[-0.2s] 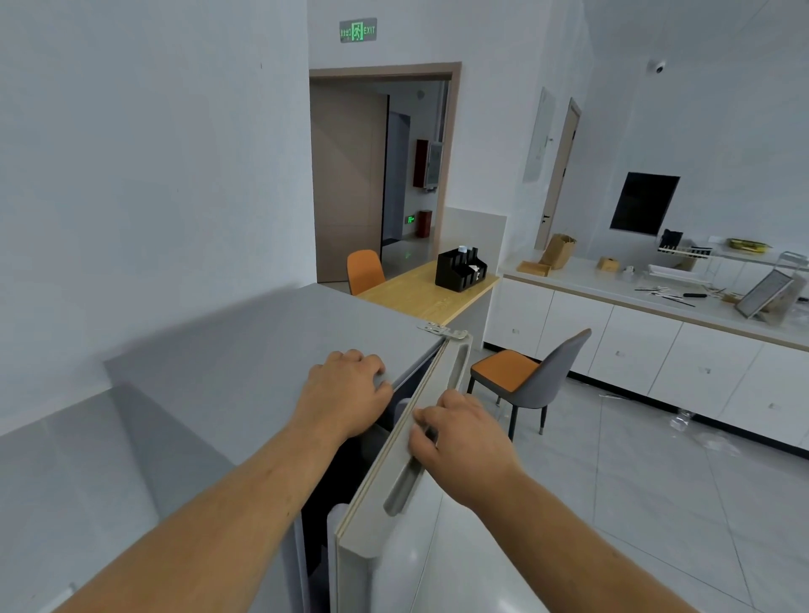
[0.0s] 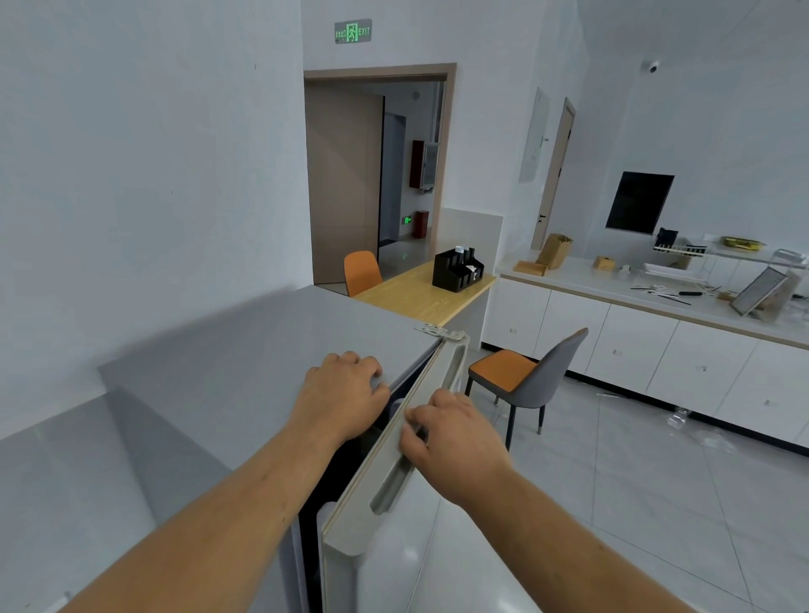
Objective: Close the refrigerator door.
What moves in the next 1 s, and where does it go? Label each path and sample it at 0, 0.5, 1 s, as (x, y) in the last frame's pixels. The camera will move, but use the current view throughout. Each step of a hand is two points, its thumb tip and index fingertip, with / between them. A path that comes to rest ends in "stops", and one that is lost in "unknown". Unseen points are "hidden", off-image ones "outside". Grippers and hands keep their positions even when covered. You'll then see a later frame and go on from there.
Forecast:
gray refrigerator door: (392, 484) (382, 476) (375, 470)
right hand: (405, 418)/(407, 428) (391, 414)/(393, 417) (381, 411)/(387, 417)

